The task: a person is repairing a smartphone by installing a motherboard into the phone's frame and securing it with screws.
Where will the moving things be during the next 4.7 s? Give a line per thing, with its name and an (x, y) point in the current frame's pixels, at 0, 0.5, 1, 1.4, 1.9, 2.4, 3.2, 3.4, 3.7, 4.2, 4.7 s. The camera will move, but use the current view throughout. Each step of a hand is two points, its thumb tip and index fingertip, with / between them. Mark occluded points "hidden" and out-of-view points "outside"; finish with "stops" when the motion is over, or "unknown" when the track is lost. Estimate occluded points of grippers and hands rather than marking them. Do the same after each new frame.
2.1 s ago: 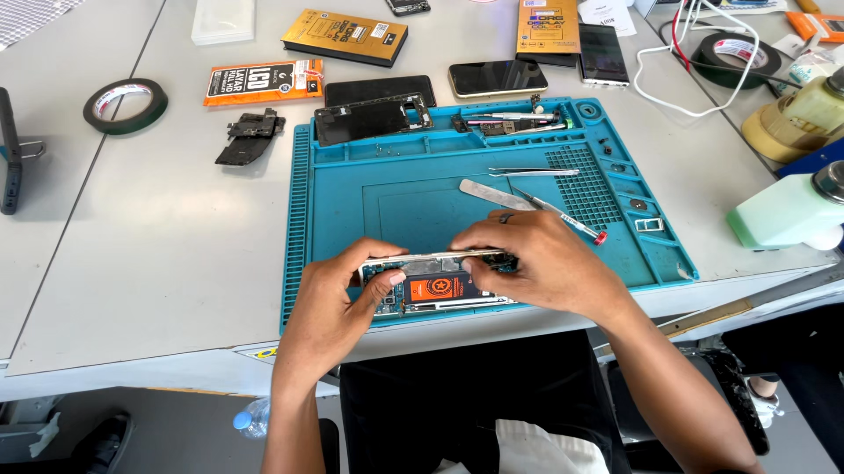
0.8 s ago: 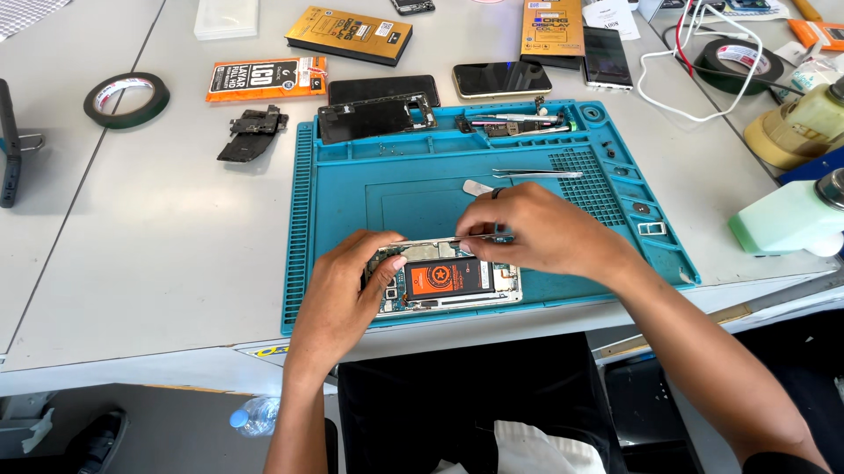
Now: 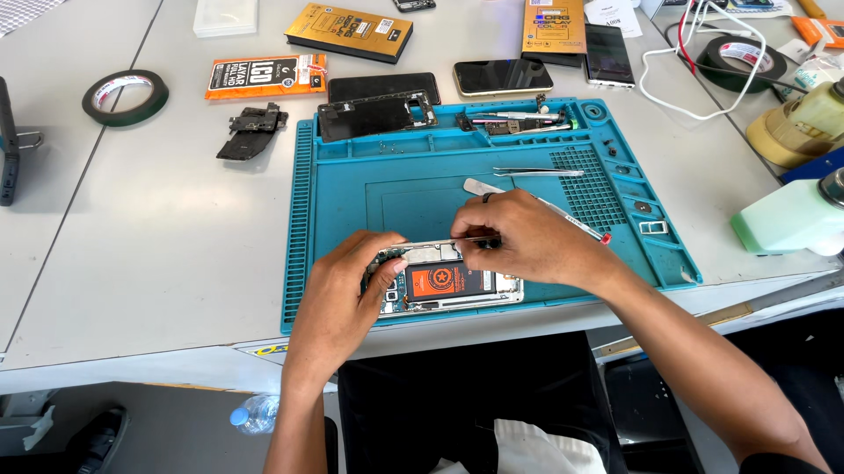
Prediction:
open smartphone frame with orange battery: (447, 278) (447, 280) (447, 285) (446, 283) (446, 296) (433, 304) (423, 314) (441, 299) (439, 285) (437, 278) (438, 278)
left hand: (399, 258)/(411, 237) (400, 265)/(411, 243) (397, 271)/(411, 251) (399, 269)/(410, 247) (452, 294)/(440, 276) (427, 295)/(430, 279) (428, 304)/(423, 300) (444, 289)/(437, 272) (408, 273)/(414, 253) (376, 292)/(389, 249) (372, 272)/(387, 248)
right hand: (462, 249)/(456, 248) (468, 256)/(463, 259) (474, 256)/(466, 264) (488, 248)/(465, 252) (494, 289)/(465, 266) (483, 288)/(445, 275) (490, 299)/(439, 300) (487, 286)/(458, 275) (499, 260)/(473, 248) (495, 249)/(466, 241) (497, 248)/(468, 240)

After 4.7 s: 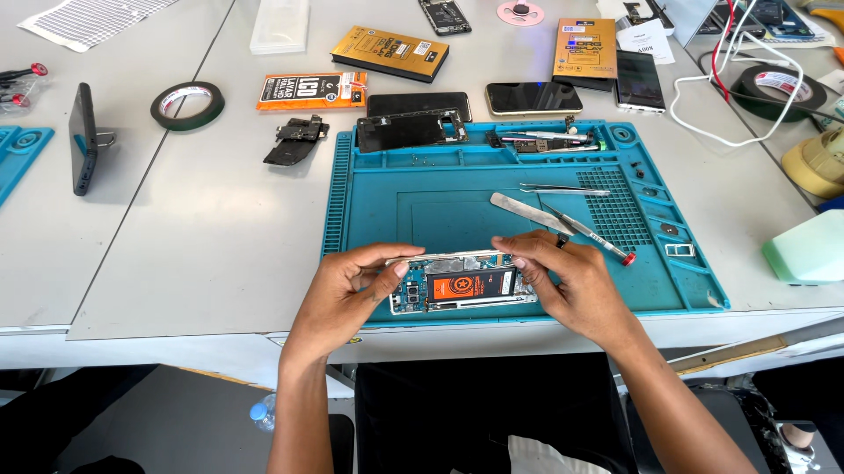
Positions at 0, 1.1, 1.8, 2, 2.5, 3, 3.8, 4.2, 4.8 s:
left hand: (401, 272)/(416, 251) (401, 282)/(418, 255) (401, 285)/(420, 255) (402, 283)/(423, 255) (404, 277)/(419, 253) (401, 257)/(420, 237) (403, 267)/(421, 251) (384, 287)/(404, 283) (391, 295)/(397, 289)
right hand: (522, 257)/(494, 248) (519, 258)/(495, 253) (516, 254)/(490, 251) (517, 255)/(491, 250) (517, 251)/(490, 246) (494, 293)/(478, 287) (447, 303)/(432, 295) stops

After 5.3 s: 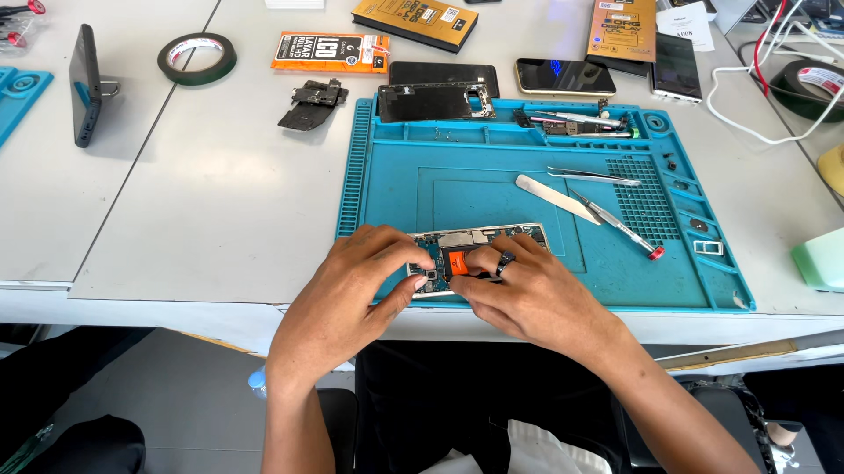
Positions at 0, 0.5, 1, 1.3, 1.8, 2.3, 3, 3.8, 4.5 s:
silver precision screwdriver with red cap: (621, 228) (621, 228) (621, 228) (621, 228) (748, 209) (732, 212) (728, 195) (462, 183) (462, 187)
left hand: (424, 281)/(429, 272) (384, 272)/(422, 282) (370, 270)/(414, 260) (382, 257)/(416, 260) (375, 254)/(404, 263) (373, 255)/(408, 264) (370, 254)/(412, 261) (372, 246)/(412, 262) (371, 245)/(409, 249)
right hand: (467, 286)/(458, 287) (465, 290)/(455, 289) (488, 283)/(482, 277) (621, 213)/(624, 192) (719, 211)/(734, 199) (681, 229)/(735, 187) (686, 206)/(760, 168) (437, 198)/(467, 132) (440, 199)/(469, 142)

